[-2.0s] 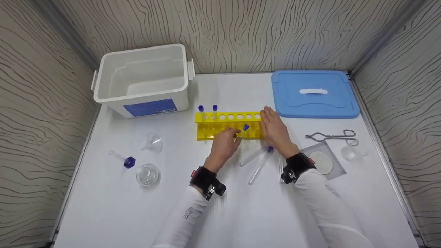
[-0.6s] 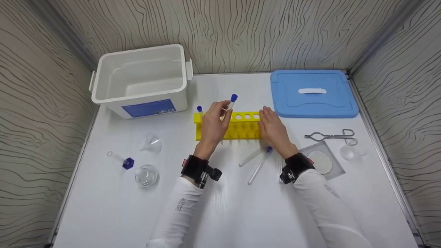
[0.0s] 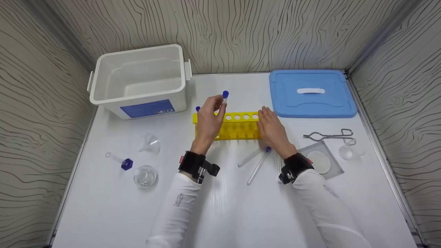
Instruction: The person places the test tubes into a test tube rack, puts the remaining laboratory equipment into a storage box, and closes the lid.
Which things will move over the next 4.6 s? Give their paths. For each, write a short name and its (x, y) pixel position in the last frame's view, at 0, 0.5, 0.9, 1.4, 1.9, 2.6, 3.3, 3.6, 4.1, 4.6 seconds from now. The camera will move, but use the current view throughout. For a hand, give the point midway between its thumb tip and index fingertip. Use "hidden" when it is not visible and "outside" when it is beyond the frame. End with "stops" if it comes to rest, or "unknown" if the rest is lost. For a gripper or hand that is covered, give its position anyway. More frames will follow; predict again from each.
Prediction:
blue-capped clear test tube: (223, 106) (221, 110) (221, 114) (220, 117) stops
left hand: (231, 107) (229, 111) (228, 114) (227, 118) (226, 120) (224, 121) (204, 124) (200, 130) (202, 138) (208, 141)

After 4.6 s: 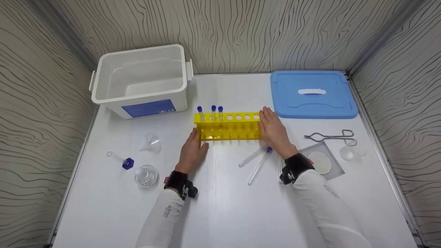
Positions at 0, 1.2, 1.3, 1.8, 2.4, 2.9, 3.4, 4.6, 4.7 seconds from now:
blue-capped clear test tube: (280, 163) (280, 163) (280, 163) (280, 163) (279, 162) (284, 160) (287, 144) (257, 104) (255, 104)
right hand: (265, 123) (274, 119) (279, 120) (285, 145) (282, 156) (286, 150) (292, 133) (266, 103) (264, 103)

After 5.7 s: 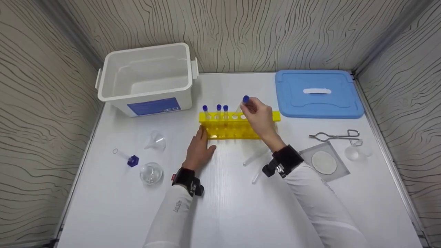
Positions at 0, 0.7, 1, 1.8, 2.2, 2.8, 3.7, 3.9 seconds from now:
blue-capped clear test tube: (240, 109) (236, 118) stops
right hand: (247, 110) (240, 117) (240, 118) (250, 120) (263, 126) (278, 142) (279, 161) (281, 159)

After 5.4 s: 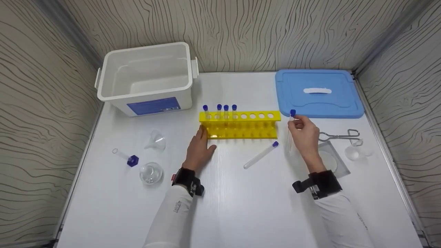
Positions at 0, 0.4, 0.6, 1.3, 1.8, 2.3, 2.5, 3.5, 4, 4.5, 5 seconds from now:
blue-capped clear test tube: (290, 135) (283, 124) (276, 119) (253, 108) (249, 109) (247, 113) (246, 115) (244, 118) stops
right hand: (297, 125) (290, 114) (284, 111) (261, 107) (256, 109) (253, 112) (252, 115) (251, 117) (264, 118) (286, 124) (286, 140)

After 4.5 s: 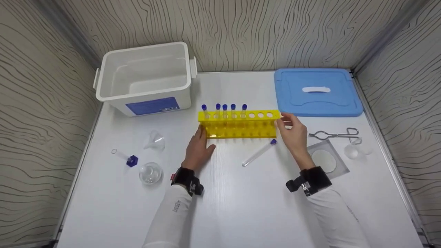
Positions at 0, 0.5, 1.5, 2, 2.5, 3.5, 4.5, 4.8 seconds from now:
blue-capped clear test tube: (259, 154) (259, 154) (260, 155) (272, 159) (279, 154) (286, 126) (263, 104) (258, 106)
right hand: (284, 123) (285, 139) (276, 147) (279, 149) (288, 142) (297, 114) (272, 100) (266, 102)

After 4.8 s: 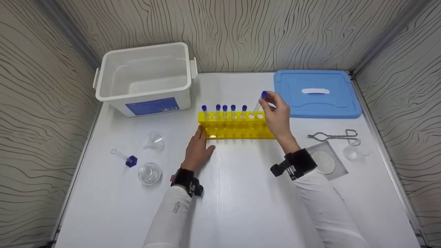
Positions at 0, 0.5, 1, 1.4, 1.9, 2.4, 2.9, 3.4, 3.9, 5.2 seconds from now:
yellow test tube rack: (238, 125) (238, 125) (238, 125) (238, 125) (238, 125) (238, 125) (238, 125) (237, 125) (237, 125) (222, 125)
blue-capped clear test tube: (225, 118) (225, 118) (225, 118) (225, 118) (225, 118) (225, 118) (225, 118) (225, 118) (225, 118) (209, 118)
blue-capped clear test tube: (234, 118) (234, 118) (234, 118) (234, 118) (234, 118) (234, 118) (234, 118) (233, 118) (233, 118) (217, 118)
blue-capped clear test tube: (243, 118) (243, 118) (243, 118) (243, 118) (243, 118) (243, 118) (243, 118) (243, 118) (243, 118) (227, 118)
blue-capped clear test tube: (258, 107) (254, 112) (253, 116) (253, 118) (252, 119) (252, 118) (252, 118) (252, 119) (251, 118) (237, 118)
right hand: (266, 103) (261, 110) (259, 114) (259, 116) (260, 117) (270, 120) (278, 124) (278, 125) (278, 125) (262, 124)

